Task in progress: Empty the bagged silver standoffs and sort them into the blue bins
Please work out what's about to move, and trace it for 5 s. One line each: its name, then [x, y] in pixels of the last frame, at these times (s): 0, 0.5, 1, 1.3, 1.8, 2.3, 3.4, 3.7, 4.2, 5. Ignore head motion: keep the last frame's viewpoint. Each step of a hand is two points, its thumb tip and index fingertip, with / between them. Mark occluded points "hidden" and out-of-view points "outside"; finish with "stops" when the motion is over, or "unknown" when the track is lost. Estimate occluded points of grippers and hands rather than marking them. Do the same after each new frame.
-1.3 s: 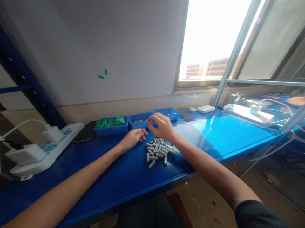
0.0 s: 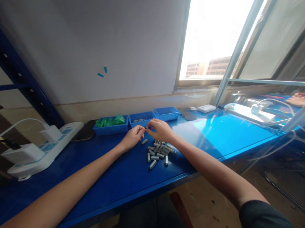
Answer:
silver hex standoff: [144, 141] [148, 138] [143, 127] [139, 127] hidden hidden hidden hidden hidden hidden
silver hex standoff: [151, 148] [151, 148] [151, 148] [151, 148] [151, 148] [153, 143] [141, 137] stops
left hand: [146, 129]/[146, 132] [151, 140]/[151, 138] [145, 130]/[145, 126] [142, 125]/[138, 121] [151, 141]/[158, 138] [154, 146]/[152, 144] [144, 132]/[143, 135] [142, 131]/[141, 137] [142, 132]/[143, 132] [145, 134]/[144, 135]
right hand: [146, 130]/[147, 128] [158, 127]/[159, 123] [147, 130]/[145, 126] [140, 132]/[140, 130] [150, 117]/[152, 118] [146, 131]/[146, 133] [142, 132]/[143, 130] [144, 135]/[143, 134] [143, 129]/[145, 132] [154, 118]/[156, 117]

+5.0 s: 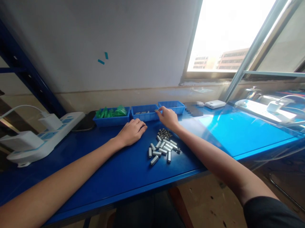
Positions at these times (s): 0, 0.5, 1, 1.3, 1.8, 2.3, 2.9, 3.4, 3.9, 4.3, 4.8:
silver hex standoff: [143, 130] [143, 129] [142, 124] [143, 124] [145, 123] [149, 113] hidden hidden hidden hidden hidden
left hand: [147, 127]/[146, 128] [143, 131]/[144, 131] [143, 121]/[142, 129] [144, 123]/[141, 132] [145, 126]/[144, 125] [146, 126]/[146, 129] [147, 132]/[148, 130] [140, 122]/[140, 116] [137, 123]/[137, 115] [136, 123]/[135, 115] [155, 137]/[164, 135]
right hand: [157, 111]/[159, 111] [147, 121]/[147, 119] [144, 128]/[143, 124] [145, 126]/[144, 125] [145, 123]/[146, 124] [150, 115]/[149, 114] [172, 106]/[174, 107] [159, 108]/[161, 106] [157, 116]/[157, 108] [154, 118]/[156, 113] [152, 118]/[152, 111]

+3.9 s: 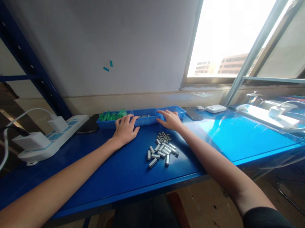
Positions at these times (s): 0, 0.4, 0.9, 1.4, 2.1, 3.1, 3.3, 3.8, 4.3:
silver hex standoff: hidden hidden hidden hidden [144, 130] [145, 127] [145, 127] [144, 126] [156, 116]
left hand: [137, 126]/[138, 118] [136, 126]/[136, 119] [154, 140]/[163, 139] [156, 143]/[158, 143] [143, 127]/[143, 128] [145, 129]/[144, 130] [144, 129]/[145, 129] [144, 128]/[145, 129] [151, 138]/[150, 135]
right hand: [157, 119]/[157, 112] [155, 121]/[157, 117] [152, 122]/[153, 115] [146, 124]/[146, 126] [144, 133]/[145, 130] [146, 128]/[147, 129] [145, 128]/[147, 130] [146, 127]/[147, 128] [156, 116]/[157, 115]

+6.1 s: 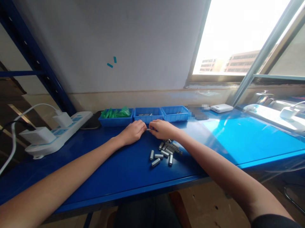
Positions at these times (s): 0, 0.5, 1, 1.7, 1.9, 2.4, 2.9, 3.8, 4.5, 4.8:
silver hex standoff: [148, 129] [148, 127] [149, 129] [148, 128] [148, 128] [147, 127] [147, 126] [156, 117] hidden hidden
silver hex standoff: [152, 155] [152, 155] [152, 155] [152, 155] [152, 155] [152, 155] [152, 155] [154, 140] [148, 129] [146, 126]
left hand: [146, 128]/[146, 132] [147, 129]/[146, 131] [149, 133]/[147, 131] [147, 131]/[146, 131] [147, 129]/[146, 131] [146, 130]/[148, 127] [146, 126]/[146, 131] [152, 140]/[152, 138] [146, 126]/[144, 132] [147, 131]/[148, 128]
right hand: [150, 131]/[151, 130] [149, 132]/[149, 128] [149, 127]/[151, 130] [148, 131]/[148, 126] [149, 131]/[148, 127] [148, 127]/[150, 130] [149, 129]/[148, 126] [156, 117]/[158, 116] [149, 132]/[148, 129] [148, 127]/[150, 130]

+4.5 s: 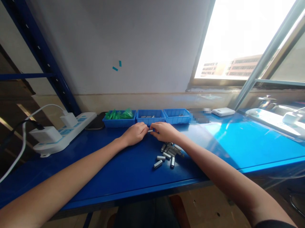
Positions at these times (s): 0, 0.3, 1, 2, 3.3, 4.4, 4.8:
left hand: [148, 128]/[147, 134] [149, 132]/[150, 129] [149, 129]/[147, 134] [149, 129]/[149, 132] [149, 127]/[147, 133] [150, 129]/[148, 133] [150, 129]/[149, 128]

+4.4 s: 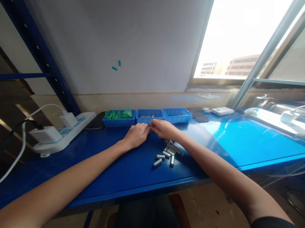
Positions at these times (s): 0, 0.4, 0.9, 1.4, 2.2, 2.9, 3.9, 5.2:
silver hex standoff: [150, 127] [149, 127] [150, 128] [150, 128] [150, 127] [162, 115] hidden hidden
left hand: [150, 128]/[148, 133] [150, 129]/[149, 128] [148, 127]/[146, 133] [150, 130]/[147, 133] [152, 131]/[148, 132] [159, 143]/[164, 140] [155, 137]/[152, 136] [152, 135]/[151, 133]
right hand: [152, 129]/[150, 127] [152, 127]/[152, 130] [151, 130]/[150, 127] [151, 128]/[154, 131] [149, 128]/[152, 130] [161, 116]/[160, 114] [160, 134]/[158, 134] [157, 131]/[151, 128]

